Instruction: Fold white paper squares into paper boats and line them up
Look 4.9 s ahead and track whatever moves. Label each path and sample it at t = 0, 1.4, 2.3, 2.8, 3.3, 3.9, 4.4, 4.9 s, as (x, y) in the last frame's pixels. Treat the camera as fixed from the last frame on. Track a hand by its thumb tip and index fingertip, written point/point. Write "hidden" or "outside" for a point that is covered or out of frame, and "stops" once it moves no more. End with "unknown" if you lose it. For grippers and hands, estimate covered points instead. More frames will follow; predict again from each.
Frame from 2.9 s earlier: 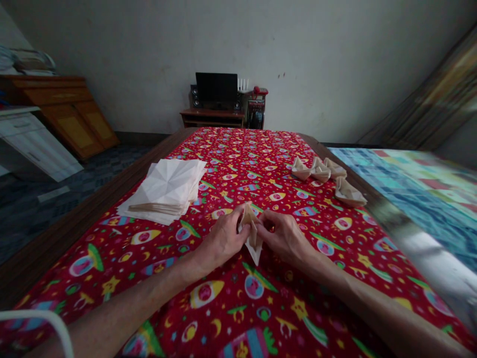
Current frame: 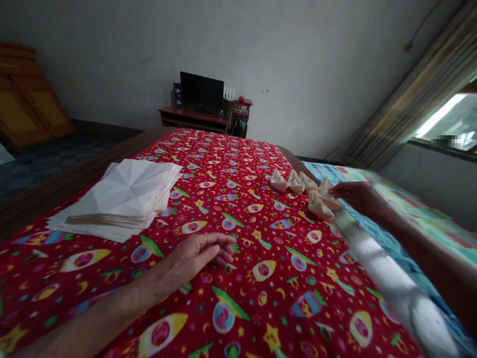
folded paper boat: (326, 194) hidden (321, 205) stops
left hand: (228, 248)/(235, 244) (227, 249)/(233, 245) (222, 246)/(235, 246) (145, 215)/(145, 200) (144, 214)/(142, 202) (141, 212)/(141, 205) (138, 209)/(139, 204) (131, 209)/(133, 210)

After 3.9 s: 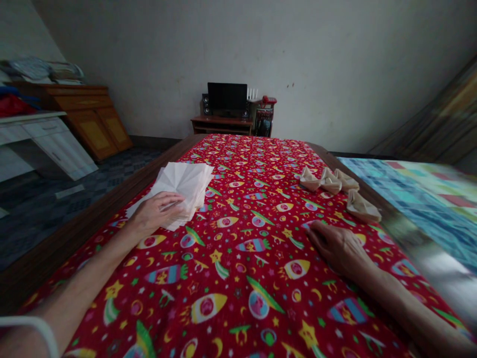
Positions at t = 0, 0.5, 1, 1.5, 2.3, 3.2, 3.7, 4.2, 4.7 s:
creased white paper square: (177, 186) (177, 186) (177, 186) (175, 187) (243, 201) (257, 223) (261, 219) stops
left hand: (186, 207)/(184, 202) (183, 205)/(182, 201) (178, 205)/(179, 206) (180, 204)/(179, 206) (252, 231)/(249, 234) (229, 223)/(242, 224) (236, 229)/(244, 231) (239, 219)/(230, 230) (236, 220)/(233, 212)
right hand: (307, 233)/(314, 239) (307, 233)/(315, 240) (307, 233)/(316, 240) (307, 233)/(315, 240) (281, 227)/(279, 216) (288, 238)/(276, 235) (290, 237)/(282, 237) (284, 225)/(290, 237) (280, 222)/(285, 231)

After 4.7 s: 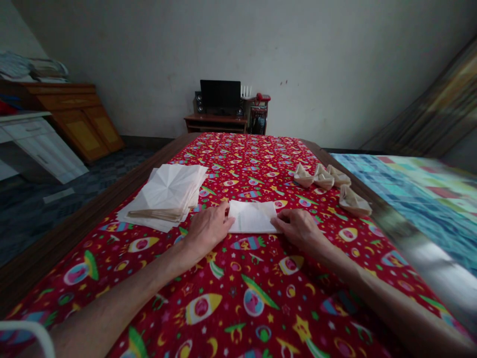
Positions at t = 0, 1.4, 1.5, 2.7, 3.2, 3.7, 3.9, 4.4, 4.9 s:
creased white paper square: (253, 217) (253, 217) (253, 216) (252, 217) (251, 215) (255, 212) (249, 216) (251, 236) (251, 223)
left hand: (231, 218)/(228, 211) (252, 240)/(262, 228) (252, 240)/(262, 228) (226, 241)/(238, 230) (221, 221)/(234, 213) (223, 230)/(243, 216) (223, 229)/(242, 216) (233, 242)/(242, 241) (235, 226)/(228, 238)
right hand: (275, 219)/(279, 228) (276, 219)/(280, 227) (277, 219)/(279, 221) (273, 262)/(265, 233) (258, 237)/(256, 235) (255, 231)/(253, 235) (263, 228)/(256, 228) (272, 243)/(265, 244) (269, 230)/(271, 238)

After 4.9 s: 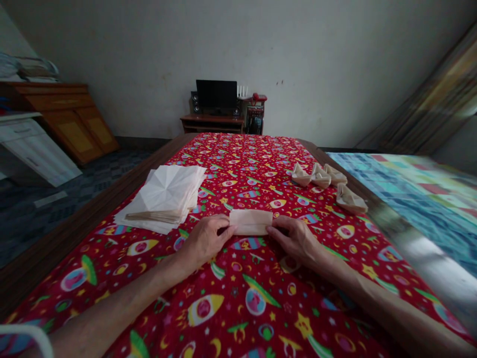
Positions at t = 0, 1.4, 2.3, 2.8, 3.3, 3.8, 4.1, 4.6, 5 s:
creased white paper square: (250, 223) (251, 222) (255, 236) (254, 229) (250, 236) (248, 237) (250, 238) (249, 238) (251, 233)
left hand: (235, 226)/(228, 239) (250, 245)/(261, 231) (240, 240)/(246, 218) (242, 232)/(253, 228) (215, 229)/(235, 226) (225, 228)/(238, 216) (237, 257)/(254, 241) (234, 252)/(239, 224) (224, 233)/(235, 219)
right hand: (269, 229)/(270, 238) (266, 225)/(275, 235) (270, 255)/(269, 258) (269, 256)/(267, 259) (259, 253)/(262, 258) (265, 246)/(256, 244) (266, 246)/(256, 246) (264, 254)/(255, 247) (258, 259)/(252, 257)

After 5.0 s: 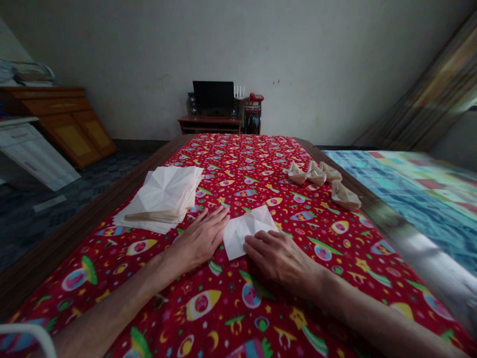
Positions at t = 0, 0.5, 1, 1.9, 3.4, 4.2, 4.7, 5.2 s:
left hand: (221, 232)/(232, 218) (224, 240)/(241, 237) (240, 249)/(245, 250) (243, 235)/(249, 230) (243, 260)/(257, 246) (248, 240)/(251, 236) (251, 243)/(258, 215) (249, 228)/(255, 206)
right hand: (254, 255)/(249, 254) (272, 251)/(260, 250) (279, 253)/(271, 259) (270, 233)/(277, 243) (277, 279)/(265, 241) (273, 246)/(270, 242) (271, 241)/(270, 230) (270, 227)/(272, 229)

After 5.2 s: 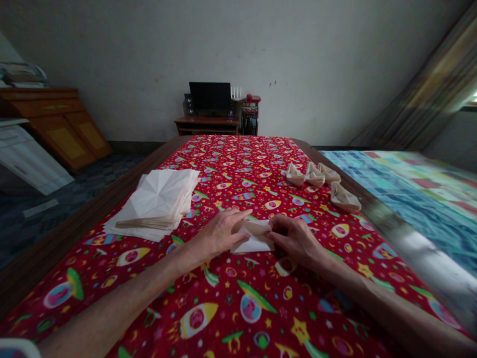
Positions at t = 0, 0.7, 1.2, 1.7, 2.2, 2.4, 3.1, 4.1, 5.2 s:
creased white paper square: (253, 236) (251, 212) (247, 222) (244, 221) stops
left hand: (247, 233)/(253, 210) (239, 216)/(252, 201) (243, 247)/(244, 246) (243, 234)/(235, 248) (239, 234)/(234, 244) (238, 234)/(234, 243) (238, 235)/(237, 243) (238, 234)/(236, 243) (233, 254)/(256, 243)
right hand: (269, 232)/(271, 234) (268, 219)/(265, 221) (262, 241)/(258, 244) (258, 230)/(261, 232) (271, 243)/(258, 235) (272, 246)/(258, 234) (270, 245)/(254, 234) (269, 243)/(255, 235) (272, 242)/(265, 242)

